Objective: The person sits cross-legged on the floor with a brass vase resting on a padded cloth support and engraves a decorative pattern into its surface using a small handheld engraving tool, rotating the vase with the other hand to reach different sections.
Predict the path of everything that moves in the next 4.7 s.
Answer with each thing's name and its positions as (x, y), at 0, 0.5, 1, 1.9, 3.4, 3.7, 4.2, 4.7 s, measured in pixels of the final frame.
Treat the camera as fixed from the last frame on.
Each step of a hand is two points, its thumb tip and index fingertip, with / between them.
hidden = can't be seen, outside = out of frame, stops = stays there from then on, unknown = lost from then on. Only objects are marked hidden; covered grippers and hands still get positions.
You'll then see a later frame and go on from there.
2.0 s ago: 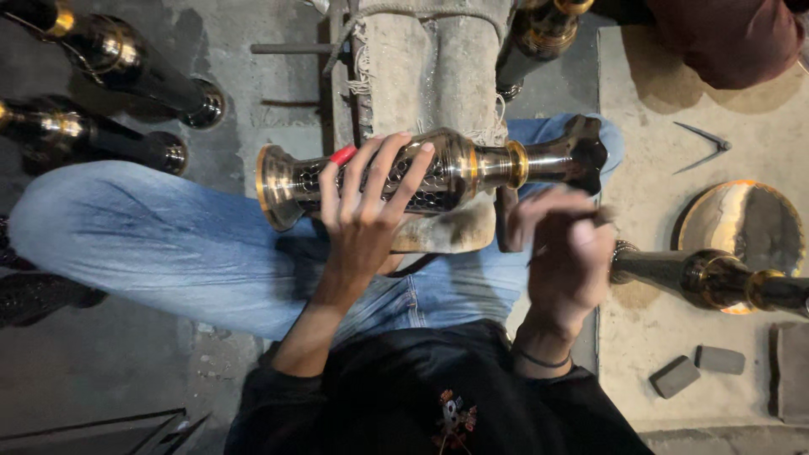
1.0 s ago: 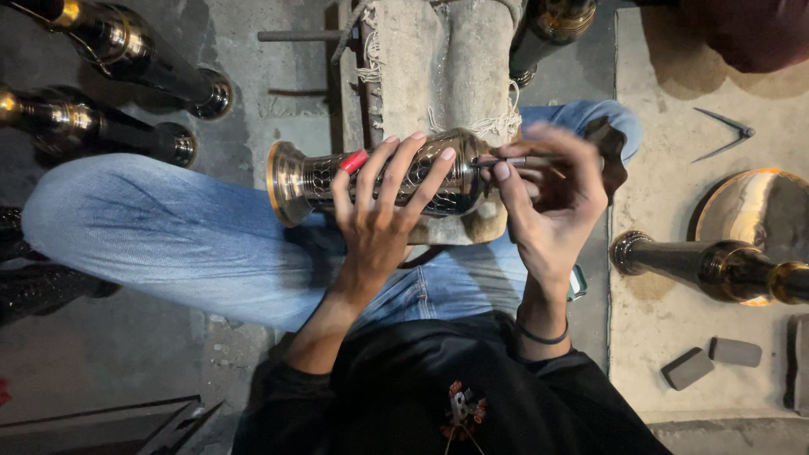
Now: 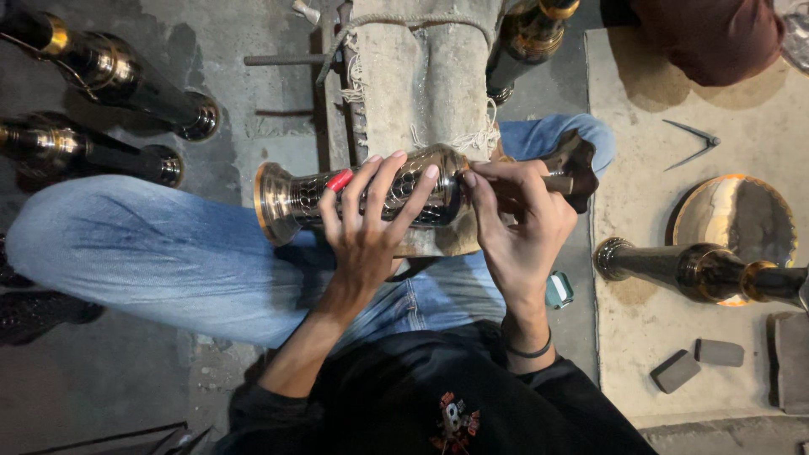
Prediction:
slim metal engraving tool: (521, 179) (522, 177) (520, 184) (521, 202) (511, 202) (505, 193) stops
left hand: (395, 207)/(431, 168) (396, 201)/(435, 166) (396, 199)/(436, 165) (400, 191)/(439, 159) (438, 237)/(411, 158) (425, 215)/(434, 175) (443, 227)/(429, 165) (445, 228)/(430, 162)
right hand: (472, 173)/(483, 169) (472, 172)/(483, 168) (471, 179)/(483, 175) (477, 194)/(488, 198) (479, 201)/(496, 192) (476, 193)/(497, 172) (474, 189)/(485, 179) (473, 186)/(479, 182)

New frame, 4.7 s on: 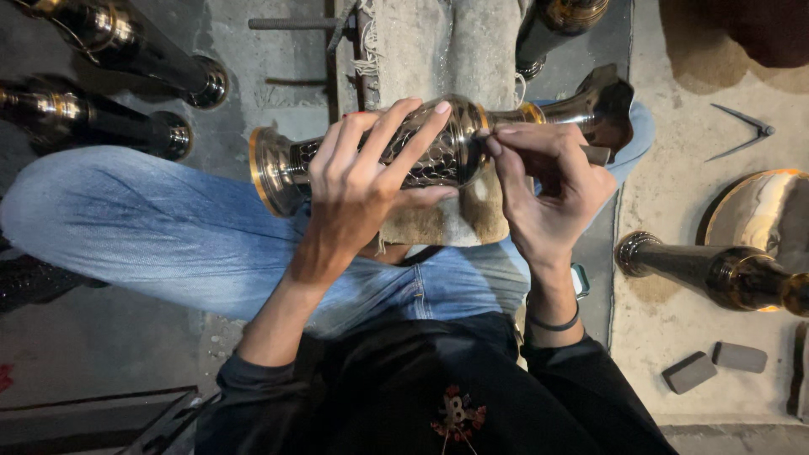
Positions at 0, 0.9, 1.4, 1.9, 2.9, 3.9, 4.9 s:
slim metal engraving tool: (544, 144) (544, 147) (536, 165) (530, 182) (526, 163) (525, 164) (514, 190)
left hand: (462, 192)/(447, 106) (463, 192)/(441, 100) (459, 192)/(435, 99) (457, 183)/(434, 94) (439, 193)/(433, 122) (447, 200)/(432, 125) (442, 201)/(429, 125)
right hand: (499, 140)/(508, 134) (495, 146)/(505, 142) (489, 161)/(502, 162) (491, 179)/(502, 178) (490, 160)/(507, 149) (484, 166)/(490, 160) (479, 189)/(488, 188)

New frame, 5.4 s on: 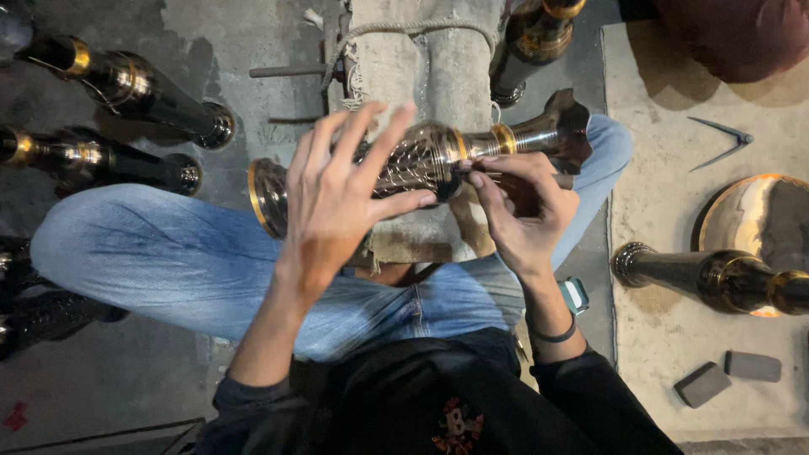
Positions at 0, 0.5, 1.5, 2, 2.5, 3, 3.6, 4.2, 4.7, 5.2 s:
black and gold engraved brass vase: (418, 164) (418, 156) (417, 152) (418, 147) (427, 168) (430, 163) (427, 163) stops
slim metal engraving tool: (516, 173) (513, 165) (514, 157) (511, 174) (514, 175) (521, 174) (524, 158) (517, 162) (514, 163) (517, 171)
left hand: (434, 200)/(406, 109) (428, 206)/(415, 117) (437, 198)/(425, 112) (433, 195)/(419, 106) (438, 219)/(414, 125) (441, 209)/(431, 135) (430, 205)/(429, 141) (439, 201)/(426, 134) (431, 204)/(424, 131) (430, 204)/(423, 126)
right hand: (477, 175)/(489, 163) (475, 164)/(488, 151) (475, 163)/(480, 158) (473, 176)/(481, 173) (475, 175)/(489, 169) (488, 171)/(503, 158) (475, 159)/(488, 146) (471, 169)/(479, 163) (472, 165)/(479, 161) (472, 172)/(485, 173)

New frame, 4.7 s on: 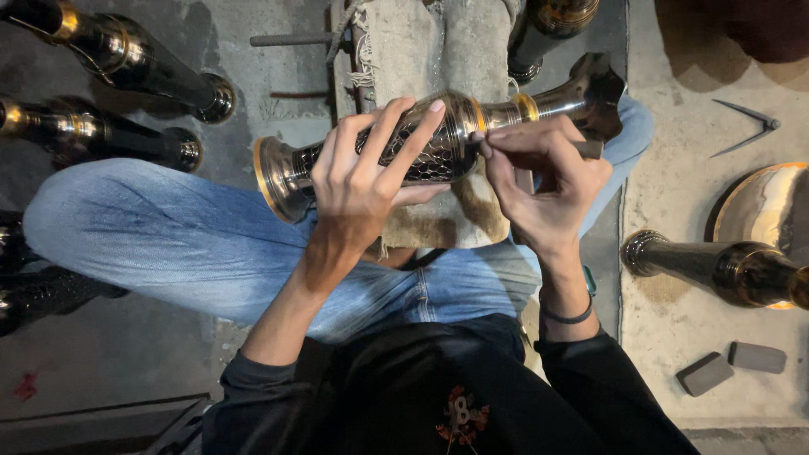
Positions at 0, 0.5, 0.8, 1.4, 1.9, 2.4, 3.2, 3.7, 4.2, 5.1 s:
black and gold engraved brass vase: (439, 140) (439, 137) (439, 136) (439, 156) (440, 173) (440, 193) (435, 193) stops
slim metal engraving tool: (537, 144) (540, 153) (538, 156) (558, 157) (569, 184) (578, 199) (560, 185) (560, 192) (554, 190) (553, 189)
left hand: (443, 186)/(441, 107) (443, 186)/(440, 101) (443, 185)/(439, 98) (427, 192)/(450, 137) (436, 210)/(447, 168) (426, 216)/(447, 201) (429, 216)/(446, 210) (438, 223)/(449, 226) (435, 217)/(446, 218) (426, 208)/(448, 200)
right hand: (491, 146)/(499, 142) (490, 153)/(505, 154) (489, 155)/(502, 155) (518, 150)/(529, 146) (525, 176)/(535, 165) (532, 192)/(542, 183) (516, 180)/(527, 167) (517, 191)/(526, 181) (514, 190)/(519, 179) (514, 188)/(517, 180)

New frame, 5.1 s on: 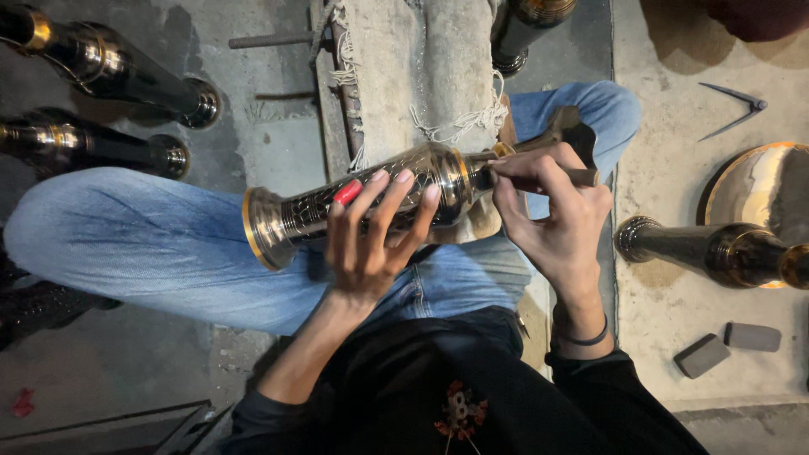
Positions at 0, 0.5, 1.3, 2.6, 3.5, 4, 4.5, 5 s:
black and gold engraved brass vase: (420, 188) (417, 191) (413, 189) (414, 189) (417, 184) (415, 193) (421, 202) (422, 210)
slim metal engraving tool: (541, 173) (545, 174) (537, 170) (532, 173) (540, 187) (531, 183) (535, 197) (531, 208)
left hand: (413, 200)/(434, 190) (414, 197)/(441, 180) (404, 198)/(436, 174) (424, 234)/(416, 147) (437, 231)/(404, 141) (433, 223)/(420, 180) (433, 230)/(425, 177) (428, 246)/(425, 181)
right hand: (501, 174)/(503, 166) (505, 177)/(507, 171) (495, 170)/(498, 161) (491, 168)/(500, 153) (501, 185)/(505, 184) (489, 175)/(497, 171) (496, 189)/(503, 187) (494, 201)/(502, 202)

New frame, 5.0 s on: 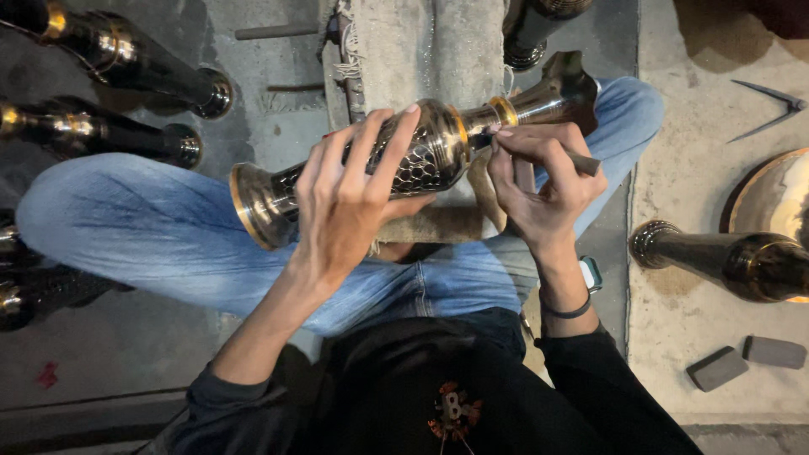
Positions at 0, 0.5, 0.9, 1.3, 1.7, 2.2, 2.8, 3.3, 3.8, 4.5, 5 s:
black and gold engraved brass vase: (413, 150) (423, 156) (427, 154) (422, 159) (411, 154) (411, 142) (402, 141) (400, 138) (407, 133) (403, 130) (404, 125)
slim metal engraving tool: (544, 149) (547, 167) (554, 159) (552, 154) (546, 149) (552, 144) (544, 139) (541, 146) (545, 150) (541, 135) (543, 130)
left hand: (421, 198)/(414, 108) (434, 205)/(422, 106) (441, 201)/(417, 108) (437, 201)/(443, 142) (417, 197)/(433, 126) (424, 196)/(424, 93) (421, 199)/(412, 87) (426, 197)/(410, 77) (424, 184)/(399, 99) (404, 187)/(409, 94) (415, 183)/(406, 76)
right hand: (500, 142)/(508, 140) (505, 157)/(513, 156) (508, 154)/(516, 150) (508, 142)/(516, 137) (505, 146)/(509, 139) (507, 137)/(513, 135) (502, 135)/(506, 126) (500, 141)/(504, 134) (502, 139)/(510, 135) (499, 125)/(506, 124) (501, 122)/(506, 118)

